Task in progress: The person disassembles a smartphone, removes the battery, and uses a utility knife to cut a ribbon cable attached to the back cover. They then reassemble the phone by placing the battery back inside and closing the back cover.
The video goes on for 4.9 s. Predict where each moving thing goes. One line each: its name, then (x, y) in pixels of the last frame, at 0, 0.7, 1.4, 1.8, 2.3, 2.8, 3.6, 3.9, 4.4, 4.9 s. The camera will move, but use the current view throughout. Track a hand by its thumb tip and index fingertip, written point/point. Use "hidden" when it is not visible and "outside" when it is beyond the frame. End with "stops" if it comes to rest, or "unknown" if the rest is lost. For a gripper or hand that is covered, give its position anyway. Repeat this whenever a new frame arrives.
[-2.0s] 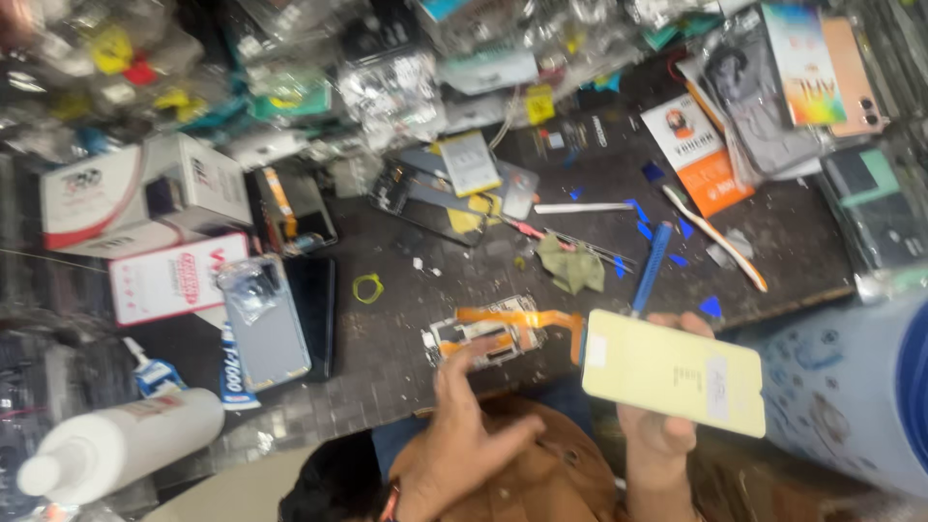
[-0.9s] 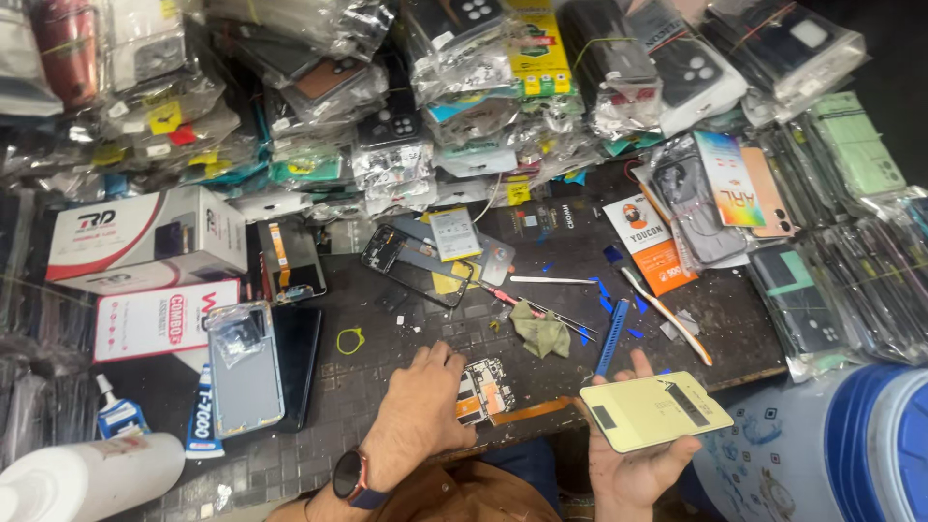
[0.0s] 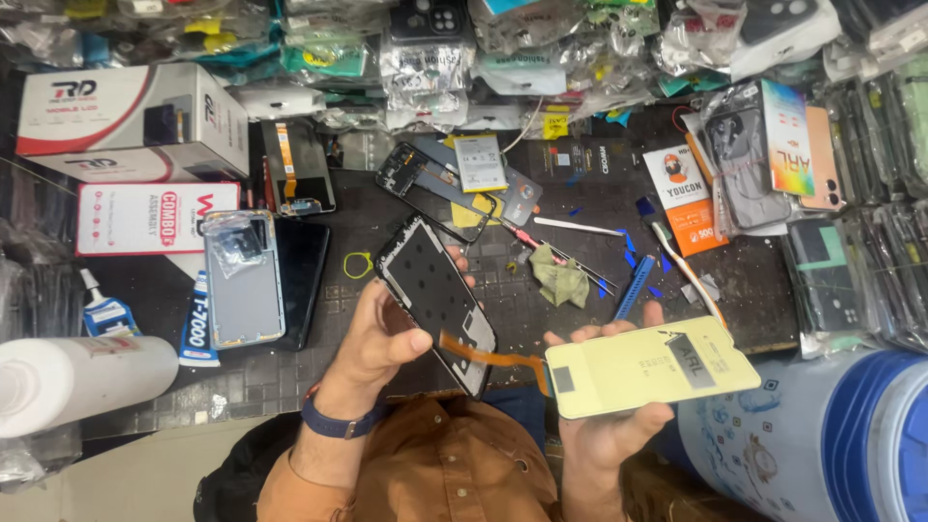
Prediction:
ARL replacement phone screen with yellow backing: (651, 367) (675, 381) (503, 338) (490, 328) (476, 332) (465, 346) (476, 399) (483, 393) (479, 399) (461, 352)
phone chassis with exposed circuit board: (435, 304) (441, 302) (462, 324) (461, 316) (445, 315) (437, 319) (464, 369) (464, 362) (464, 349) (425, 316)
left hand: (425, 337)/(449, 253) (436, 346)/(452, 251) (465, 385)/(474, 280) (474, 371)/(473, 277) (439, 357)/(470, 280) (427, 360)/(478, 291) (458, 403)/(512, 355) (456, 393)/(510, 348) (452, 381)/(508, 337) (421, 348)/(463, 284)
right hand: (673, 417)/(651, 309) (660, 438)/(687, 319) (479, 397)/(532, 317) (463, 383)/(511, 313) (448, 383)/(506, 315) (491, 369)/(535, 306) (499, 347)/(499, 330) (500, 343)/(499, 329) (528, 295)/(536, 284) (545, 310)/(576, 257)

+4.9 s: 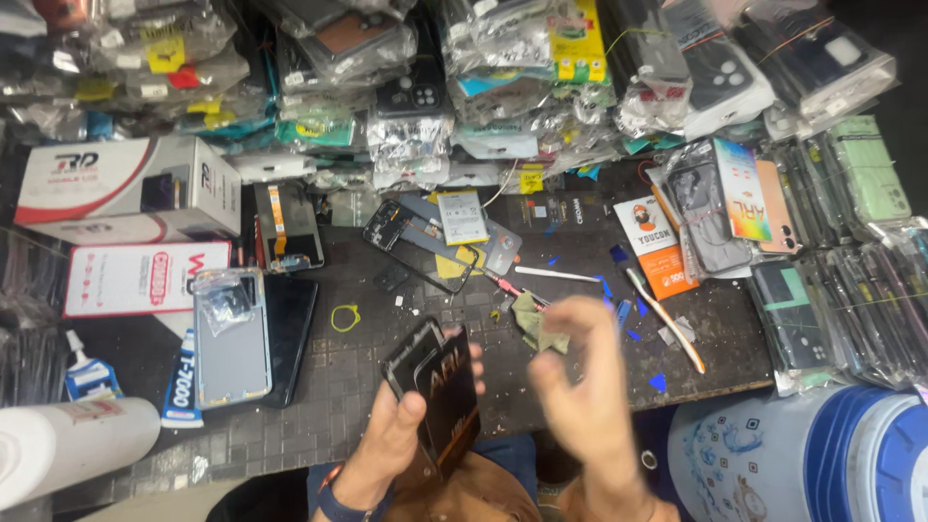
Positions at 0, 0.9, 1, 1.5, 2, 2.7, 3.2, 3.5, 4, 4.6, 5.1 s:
ARL replacement phone screen with yellow backing: (451, 400) (423, 378) (420, 377) (411, 377) (406, 374) hidden hidden hidden hidden hidden hidden
phone chassis with exposed circuit board: (416, 365) (375, 345) (376, 343) hidden hidden (473, 364) (437, 374) (444, 364) (446, 364) (446, 357) (444, 354)
left hand: (412, 398)/(452, 333) (389, 441)/(426, 311) (386, 438)/(427, 310) (378, 439)/(425, 308) (375, 436)/(420, 308) (408, 363)/(439, 309) (352, 333)/(450, 295) (378, 344)/(456, 297) (390, 353)/(458, 302) (394, 355)/(455, 303) (396, 355)/(450, 301)
right hand: (529, 358)/(557, 306) (434, 446)/(475, 356) (433, 447)/(471, 362) (427, 448)/(451, 377) (433, 439)/(441, 381) (530, 399)/(489, 368) (500, 396)/(479, 369) (463, 395)/(480, 360) (452, 384)/(465, 356) (458, 388)/(463, 365) (458, 385)/(458, 363)

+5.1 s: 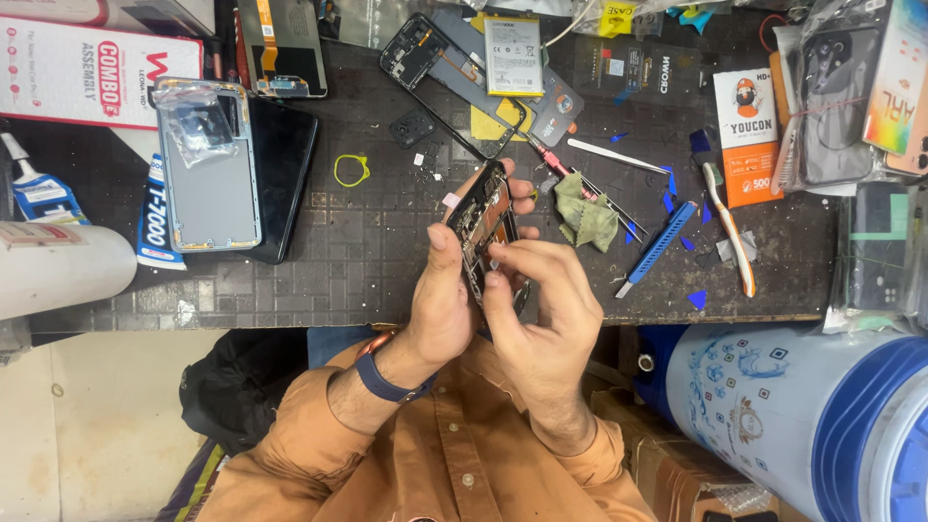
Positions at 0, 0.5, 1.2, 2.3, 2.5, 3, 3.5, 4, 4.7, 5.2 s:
phone chassis with exposed circuit board: (486, 236) (485, 237) (486, 239) (484, 227) (467, 236) (472, 259) (494, 259) (450, 256) (417, 246) (414, 247)
white phone battery with yellow edge: (513, 57) (513, 57) (513, 57) (513, 57) (513, 57) (513, 57) (513, 57) (513, 57) (519, 51) (516, 38)
left hand: (427, 231)/(501, 167) (430, 230)/(503, 169) (431, 229)/(503, 171) (424, 220)/(503, 171) (391, 201)/(496, 169) (385, 192)/(506, 163) (484, 226)/(537, 186) (437, 226)/(468, 166) (371, 209)/(434, 163) (373, 210)/(427, 158)
right hand: (495, 276)/(501, 250) (490, 273)/(495, 252) (492, 270)/(495, 249) (481, 281)/(486, 248) (478, 287)/(480, 247) (518, 290)/(499, 285) (541, 294)/(521, 291) (579, 227)/(537, 215) (548, 28)/(576, 33) (553, 16)/(569, 25)

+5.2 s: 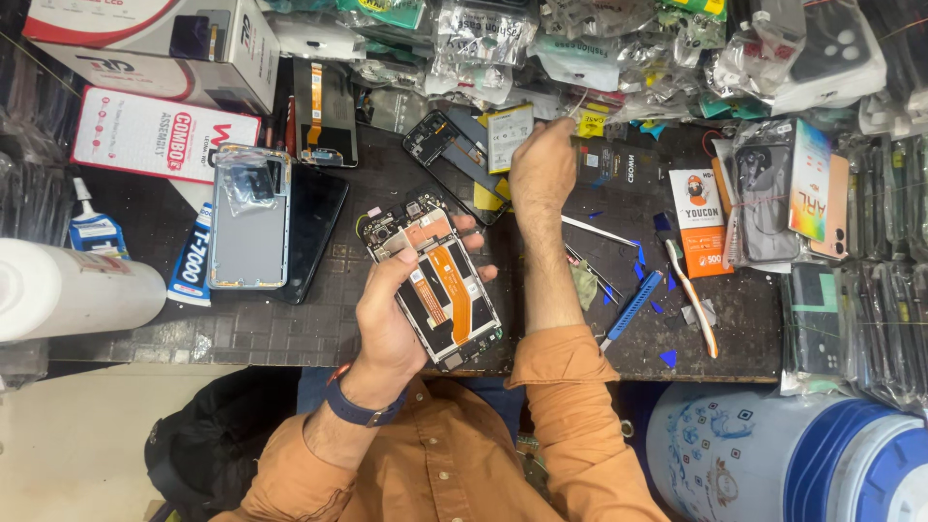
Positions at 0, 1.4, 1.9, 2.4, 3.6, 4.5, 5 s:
phone chassis with exposed circuit board: (434, 283) (482, 282) (479, 283) (481, 285) (505, 272) (493, 275) (517, 331)
white phone battery with yellow edge: (510, 138) (498, 319) (492, 311) (500, 308) (511, 300) (514, 299) hidden
left hand: (405, 250)/(448, 215) (416, 236)/(503, 222) (420, 241)/(507, 225) (468, 292)/(508, 229) (507, 303)/(523, 251) (500, 302)/(516, 249) (465, 360)/(523, 271)
right hand: (538, 125)/(550, 131) (514, 320)/(540, 292) (505, 309)/(530, 279) (506, 317)/(536, 288) (517, 319)/(535, 272) (513, 314)/(540, 282) (538, 344)/(489, 312)

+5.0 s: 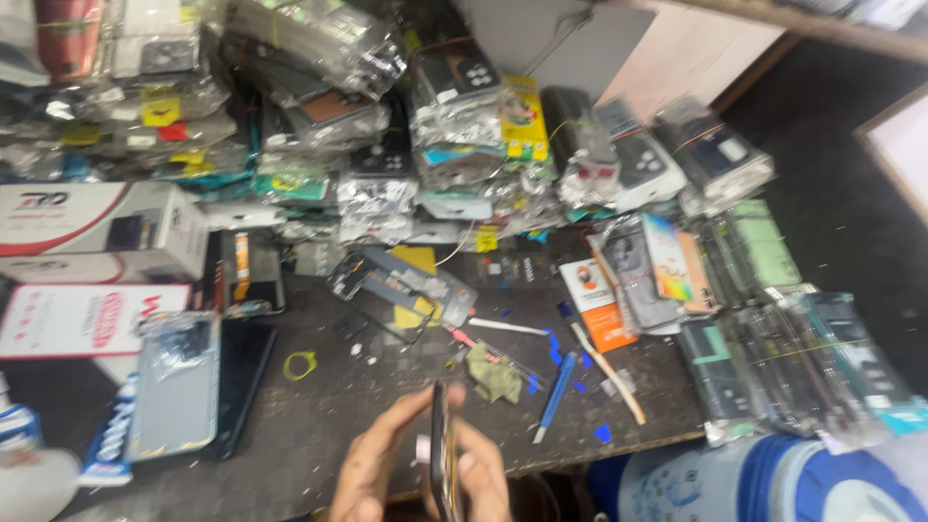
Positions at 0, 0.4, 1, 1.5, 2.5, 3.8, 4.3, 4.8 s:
ARL replacement phone screen with yellow backing: (448, 464) (436, 511) (420, 496) (429, 475) (385, 436) (395, 450) (395, 450) (390, 440)
phone chassis with exposed circuit board: (438, 452) (427, 505) (408, 489) (435, 468) (410, 432) (420, 450) (421, 450) (408, 437)
left hand: (375, 498)/(427, 395) (416, 506)/(432, 485) (415, 510)/(420, 488) (409, 470)/(426, 458) (361, 408)/(388, 399) (379, 437)/(401, 407) (381, 437)/(400, 406) (368, 421)/(390, 412)
right hand: (467, 460)/(419, 438) (461, 506)/(417, 495) (455, 488)/(418, 482) (432, 456)/(435, 507) (437, 477)/(436, 444) (428, 460)/(430, 460) (428, 457)/(433, 460) (449, 432)/(443, 435)

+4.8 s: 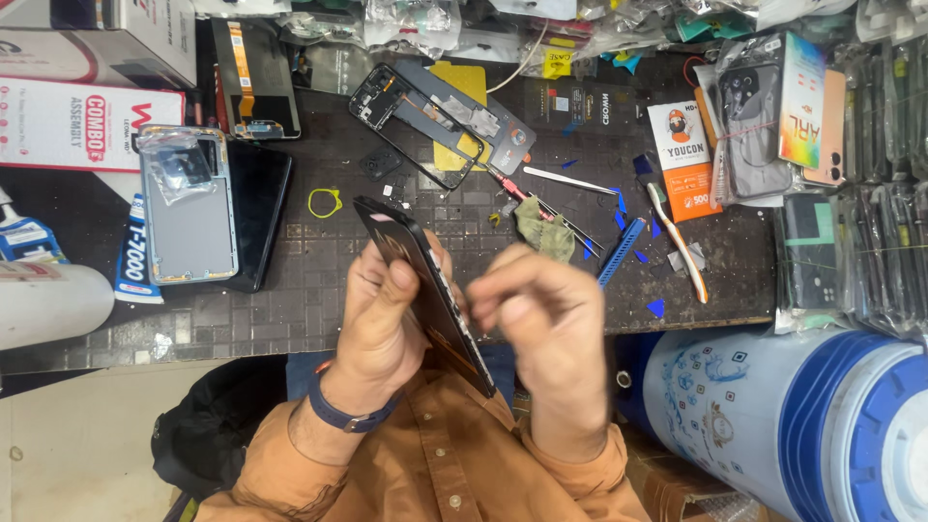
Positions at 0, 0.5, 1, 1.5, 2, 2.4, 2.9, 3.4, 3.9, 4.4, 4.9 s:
ARL replacement phone screen with yellow backing: (426, 297) (415, 307) (426, 325) (443, 338) (440, 323) (439, 327) (439, 326) (436, 325) stops
phone chassis with exposed circuit board: (448, 297) (431, 301) (443, 317) (463, 335) (463, 319) (470, 323) (473, 323) (474, 323) stops
silver metal tweezers: (568, 180) (561, 182) (722, 193) (603, 352) (585, 325) (580, 316) (584, 319) (584, 317) (587, 325) (584, 320) (583, 315)
left hand: (400, 274)/(426, 264) (375, 266)/(410, 242) (391, 272)/(434, 256) (409, 292)/(445, 288) (410, 274)/(438, 272) (416, 282)/(450, 267) (420, 282)/(450, 262) (418, 284)/(449, 266) (415, 279)/(443, 265) (418, 276)/(442, 268) (423, 275)/(450, 266)
right hand: (501, 298)/(493, 301) (577, 196)/(582, 182) (677, 189)/(701, 180) (560, 376)/(566, 350) (540, 347)/(555, 313) (530, 327)/(556, 298) (516, 327)/(553, 303) (512, 323)/(549, 306) (505, 322)/(548, 313) (503, 318)/(546, 309) (502, 310)/(544, 306)

